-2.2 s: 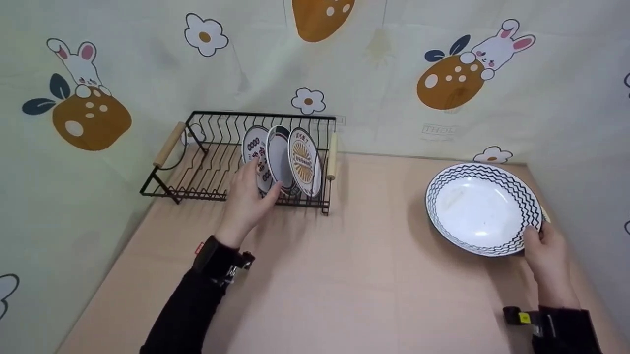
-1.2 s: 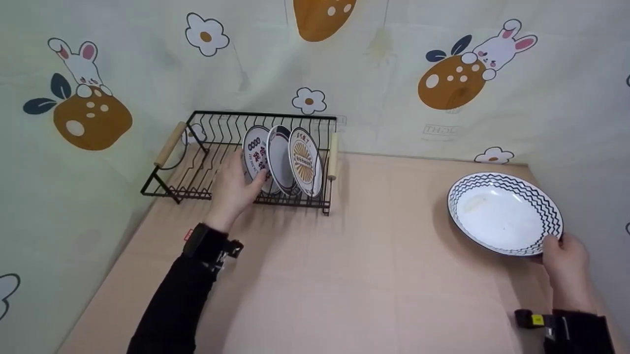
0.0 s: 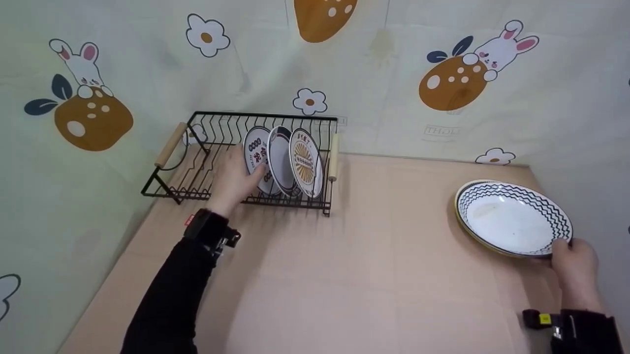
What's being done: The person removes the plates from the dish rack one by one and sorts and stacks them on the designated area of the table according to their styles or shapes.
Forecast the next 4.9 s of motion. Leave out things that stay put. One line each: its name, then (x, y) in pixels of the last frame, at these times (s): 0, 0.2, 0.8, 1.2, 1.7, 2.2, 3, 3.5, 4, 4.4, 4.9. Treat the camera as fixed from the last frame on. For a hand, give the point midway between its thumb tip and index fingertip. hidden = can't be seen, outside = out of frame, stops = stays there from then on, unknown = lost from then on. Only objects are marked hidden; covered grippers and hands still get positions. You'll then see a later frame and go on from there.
right hand: (558, 248) (559, 247) (556, 254) (553, 255) (562, 241) (554, 226) (532, 213) (510, 210) (482, 208) (471, 207) (464, 206)

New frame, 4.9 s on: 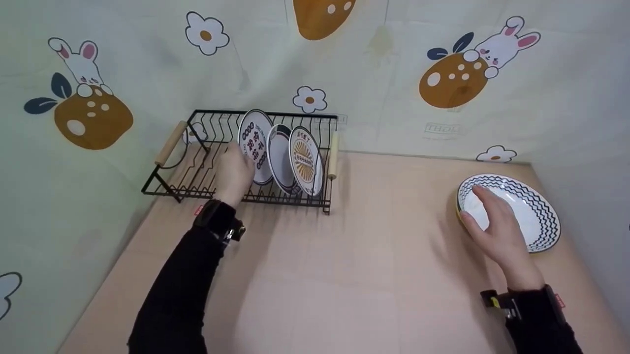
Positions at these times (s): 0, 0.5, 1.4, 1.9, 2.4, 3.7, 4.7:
white plate with red Chinese characters: (256, 146) (257, 136) (241, 115) (241, 107) (253, 104) (309, 127) (341, 148)
left hand: (239, 156) (239, 151) (220, 135) (219, 129) (228, 127) (280, 148) (310, 166)
right hand: (464, 204) (456, 202) (448, 200) (441, 196) (429, 193) (416, 189) (414, 191)

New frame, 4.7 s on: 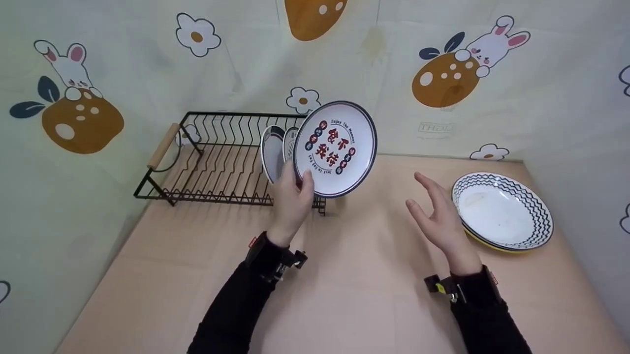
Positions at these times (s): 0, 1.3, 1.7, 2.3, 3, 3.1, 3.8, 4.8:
white plate with red Chinese characters: (335, 148) (367, 174) (376, 183) (379, 185) (388, 184) (389, 184) (397, 185) (396, 196)
left hand: (305, 167) (332, 188) (338, 191) (342, 191) (332, 183) (329, 181) (301, 168) (279, 162)
right hand: (408, 190) (404, 192) (410, 189) (415, 191) (423, 190) (424, 190) (431, 193) (431, 202)

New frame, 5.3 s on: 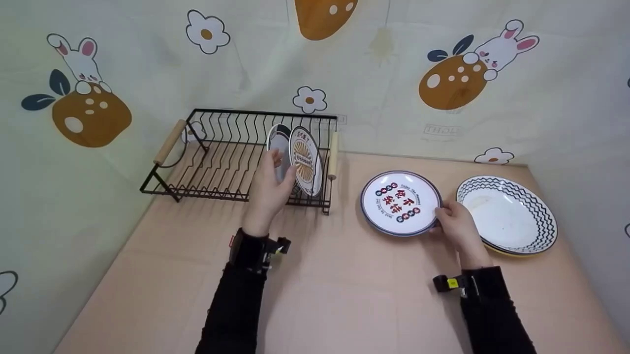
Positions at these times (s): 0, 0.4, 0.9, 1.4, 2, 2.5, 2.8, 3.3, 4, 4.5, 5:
left hand: (282, 160) (281, 160) (279, 159) (277, 160) (275, 159) (269, 158) stops
right hand: (434, 209) (432, 211) (430, 216) (432, 215) (431, 211) (433, 204) (432, 201) (430, 198) (423, 199) stops

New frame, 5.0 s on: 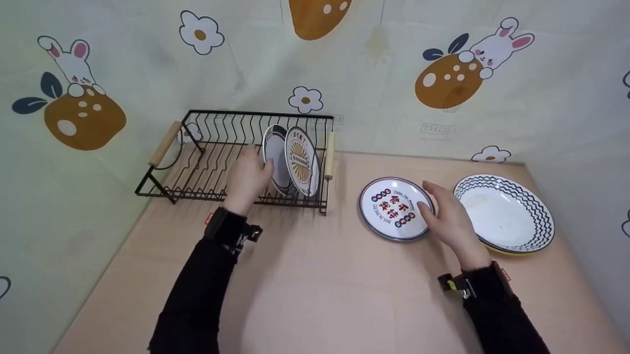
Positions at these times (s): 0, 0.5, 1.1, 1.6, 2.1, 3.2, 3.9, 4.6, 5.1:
white plate with dark green and red rim: (277, 158) (276, 158) (276, 158) (276, 157) (277, 157) (270, 151) (258, 131) (246, 115) (253, 116)
left hand: (261, 160) (264, 162) (268, 163) (265, 164) (264, 165) (253, 161) (239, 146) (225, 131) (232, 136)
right hand: (419, 196) (414, 195) (403, 197) (395, 198) (388, 199) (379, 197) (378, 197) (378, 196) (373, 190)

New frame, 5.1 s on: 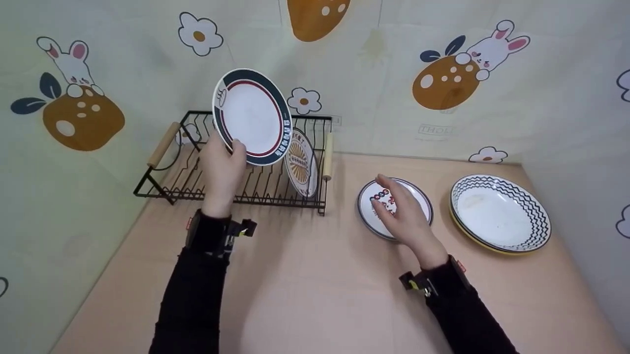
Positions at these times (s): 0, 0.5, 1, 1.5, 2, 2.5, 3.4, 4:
white plate with dark green and red rim: (252, 117) (270, 126) (285, 135) (301, 146) (317, 156) (332, 165) (349, 176) (357, 181)
left hand: (231, 137) (247, 147) (261, 153) (276, 163) (289, 172) (303, 180) (319, 187) (326, 191)
right hand: (372, 191) (369, 188) (365, 187) (367, 186) (366, 184) (371, 179) (383, 185) (392, 186)

